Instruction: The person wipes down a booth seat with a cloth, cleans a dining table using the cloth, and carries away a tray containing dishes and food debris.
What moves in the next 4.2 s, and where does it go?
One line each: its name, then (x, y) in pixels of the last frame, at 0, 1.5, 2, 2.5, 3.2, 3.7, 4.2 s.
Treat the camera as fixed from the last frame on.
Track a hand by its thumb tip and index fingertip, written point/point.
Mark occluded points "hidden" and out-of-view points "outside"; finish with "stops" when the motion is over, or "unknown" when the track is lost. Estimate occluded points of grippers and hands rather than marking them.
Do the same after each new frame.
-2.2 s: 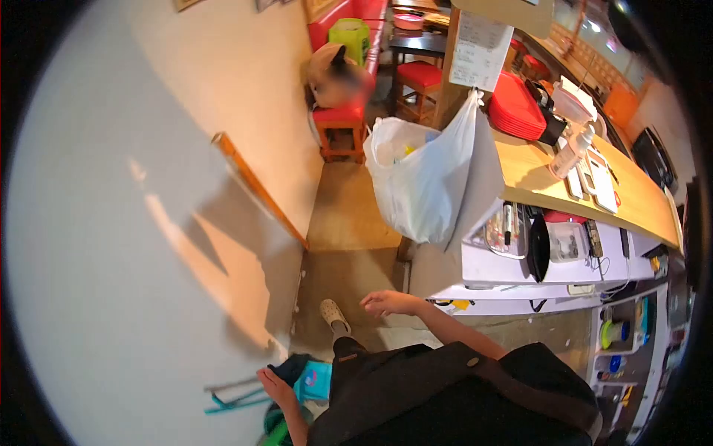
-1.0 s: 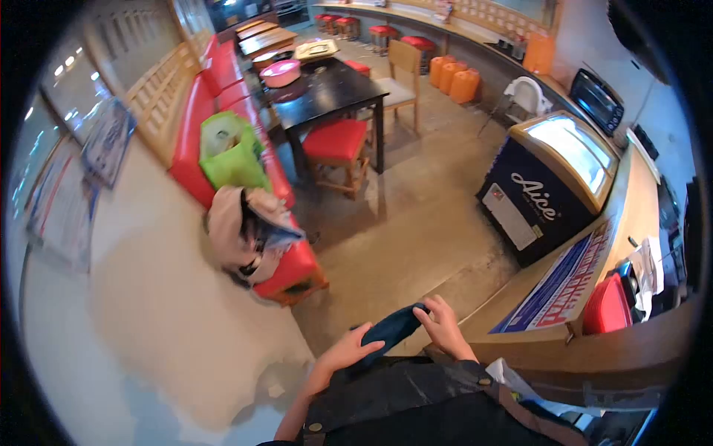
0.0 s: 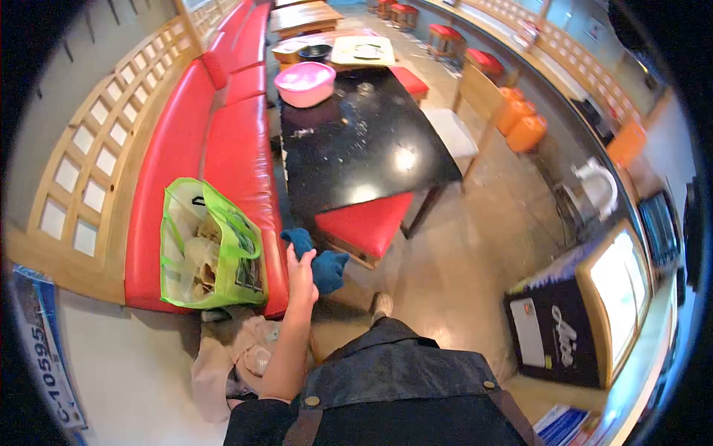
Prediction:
dark teal cloth: (316, 263) (224, 189) (243, 137) (226, 139) (257, 114) (228, 127) (219, 120)
left hand: (312, 248)/(299, 235) (232, 176)/(220, 183) (255, 134)/(252, 129) (238, 146)/(231, 135) (267, 109)/(271, 108) (236, 128)/(233, 123) (228, 113)/(225, 111)
right hand: (455, 376)/(457, 377) (402, 244)/(404, 251) (374, 217)/(371, 232) (363, 177)/(372, 189) (346, 157)/(352, 166) (324, 155)/(321, 161) (272, 118)/(273, 124)

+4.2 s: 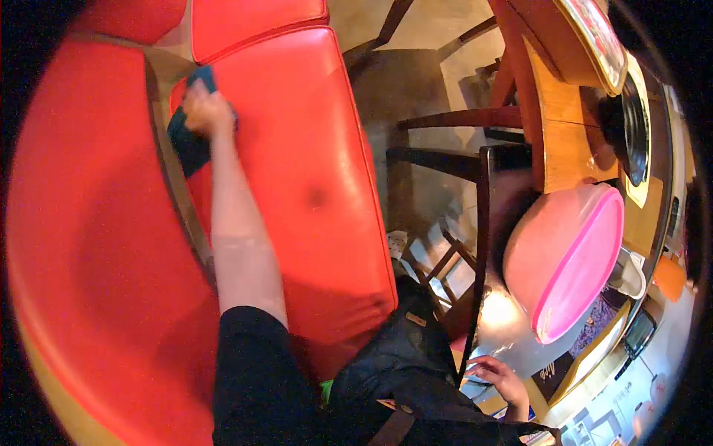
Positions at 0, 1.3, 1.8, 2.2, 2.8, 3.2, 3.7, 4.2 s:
dark teal cloth: (195, 123) (425, 251) (589, 277) (594, 311) (601, 334) (611, 364) (584, 353) (599, 346)
pink lidded container: (565, 261) (565, 261) (565, 258) (576, 308) (579, 342) (573, 339) (576, 334) (573, 331)
left hand: (213, 90)/(201, 81) (431, 245)/(442, 233) (596, 258)/(613, 237) (607, 305)/(605, 283) (606, 332)/(606, 319) (610, 360)/(619, 352) (571, 370)/(576, 367) (605, 338)/(605, 337)
right hand: (477, 372)/(470, 363) (513, 402)/(511, 389) (591, 295)/(579, 284) (598, 347)/(591, 344) (577, 377)/(573, 376) (574, 367)/(567, 366) (573, 366)/(569, 366) (575, 363)/(571, 361)

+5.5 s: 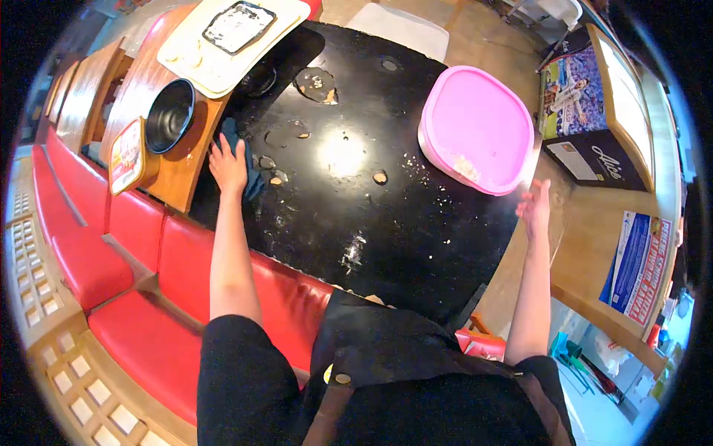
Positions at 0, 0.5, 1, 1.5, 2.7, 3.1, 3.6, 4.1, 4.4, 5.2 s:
dark teal cloth: (239, 162) (356, 148) (198, 170) (287, 176) stops
cream tray with plate and eggshells: (231, 37) (231, 37) (231, 37) (231, 37) (321, 61) (458, 166) (505, 242) (506, 249) (508, 254) (518, 252)
small black sauce bowl: (258, 80) (258, 80) (258, 80) (258, 80) (258, 80) (258, 80) (258, 80) (268, 80) (360, 76) (484, 293)
left hand: (239, 142)/(220, 134) (338, 167)/(345, 152) (179, 177)/(176, 161) (236, 99)/(248, 101) (263, 160)/(278, 140) (349, 258)/(371, 220) (403, 195)/(406, 172) (270, 93)/(267, 91) (379, 97)/(389, 91) (424, 102)/(410, 76)
right hand: (547, 181)/(531, 180) (536, 264)/(522, 259) (526, 270)/(514, 268) (519, 281)/(507, 281) (473, 158)/(468, 155) (546, 213)/(523, 204) (543, 304)/(527, 293) (534, 308)/(518, 297) (534, 309)/(516, 302) (535, 315)/(522, 300)

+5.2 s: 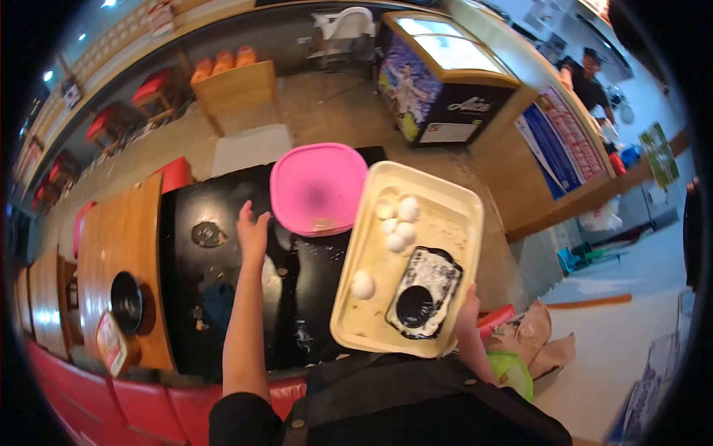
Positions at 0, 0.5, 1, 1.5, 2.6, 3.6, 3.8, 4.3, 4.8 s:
dark teal cloth: (218, 306) (218, 306) (218, 306) (218, 306) (218, 306) (221, 335) (179, 350) (168, 363) (198, 253)
pink lidded container: (319, 188) (302, 188) (85, 280) (89, 368) (113, 357) stops
cream tray with plate and eggshells: (409, 259) (427, 262) (431, 265) (428, 270) hidden (414, 270) (397, 273) (297, 285) (290, 279)
large black bowl: (127, 302) (127, 302) (127, 302) (127, 302) (59, 351) (80, 425) stops
small black sauce bowl: (414, 306) (435, 296) (436, 291) (431, 289) hidden (421, 295) (406, 299) (325, 324) (317, 317)
left hand: (265, 214)/(247, 202) (268, 209)/(264, 210) (87, 336)/(88, 324) (95, 394)/(100, 392) (68, 374)/(71, 368) (196, 348)/(193, 344) (160, 379)/(153, 371) (163, 355)/(138, 356) (164, 254)/(164, 235)
right hand: (474, 285)/(454, 284) (483, 299)/(470, 291) (482, 299)/(468, 289) (480, 302)/(462, 289) unknown

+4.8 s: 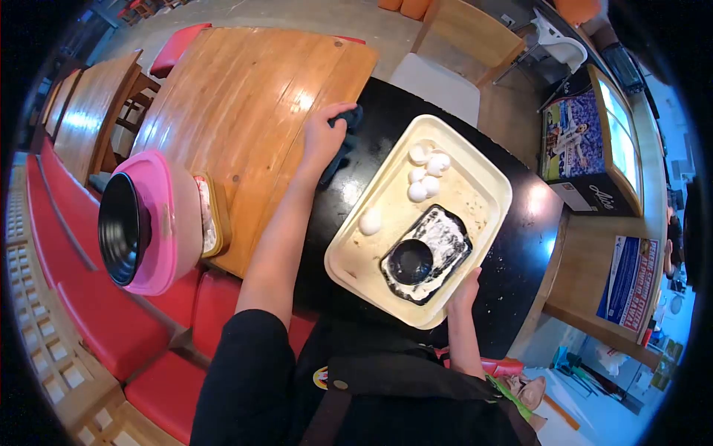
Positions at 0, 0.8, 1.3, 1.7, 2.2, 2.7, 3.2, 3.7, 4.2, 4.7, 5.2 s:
dark teal cloth: (343, 136) (285, 132) (262, 196) (285, 171) (356, 155) (312, 137) (329, 149) (317, 106) (407, 189) (312, 125) (422, 214)
cream tray with plate and eggshells: (420, 221) (448, 240) (454, 249) (458, 256) (467, 263) (470, 260) (467, 262) (468, 275) (476, 284) (494, 286) (459, 251)
small black sauce bowl: (410, 262) (435, 268) (441, 264) (446, 267) (453, 276) (456, 279) (454, 279) (452, 288) (463, 293) (462, 299) (424, 275)
left hand: (341, 123)/(352, 108) (292, 118)/(291, 100) (261, 203)/(258, 180) (281, 166)/(270, 147) (357, 143)/(365, 139) (312, 144)/(315, 132) (320, 148)/(328, 141) (314, 105)/(317, 94) (397, 175)/(406, 176) (314, 130)/(318, 117) (421, 212)/(434, 213)
right hand: (479, 268)/(463, 258) (476, 302)/(468, 288) (463, 308)/(460, 291) (457, 310)/(454, 296) (467, 314)/(463, 298) (477, 313)/(475, 302) (470, 311)/(468, 299) (471, 316)/(470, 308) (476, 327)/(473, 314) (507, 328)/(505, 321) (489, 278)/(480, 278)

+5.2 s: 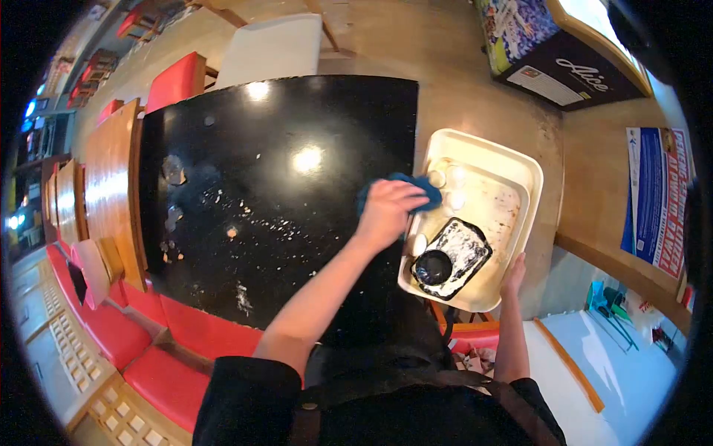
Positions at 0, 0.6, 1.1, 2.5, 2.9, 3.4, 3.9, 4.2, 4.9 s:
dark teal cloth: (403, 195) (182, 190) (325, 188) (442, 197) (288, 238) (194, 303) (331, 278) (427, 252) (215, 300)
cream tray with plate and eggshells: (472, 221) (480, 224) (461, 220) (458, 222) (463, 226) (480, 229) (472, 226) stops
left hand: (400, 205)/(424, 200) (174, 199)/(170, 176) (317, 207)/(330, 181) (471, 204)/(475, 194) (266, 234)/(268, 218) (182, 298)/(175, 291) (348, 276)/(344, 258) (451, 261)/(457, 249) (203, 296)/(196, 284)
right hand: (522, 253)/(509, 251) (500, 240)/(491, 241) (482, 234)/(470, 234) (480, 231)/(465, 235) (483, 234)/(463, 230) (484, 231)/(471, 234) (482, 234)/(466, 235) stops

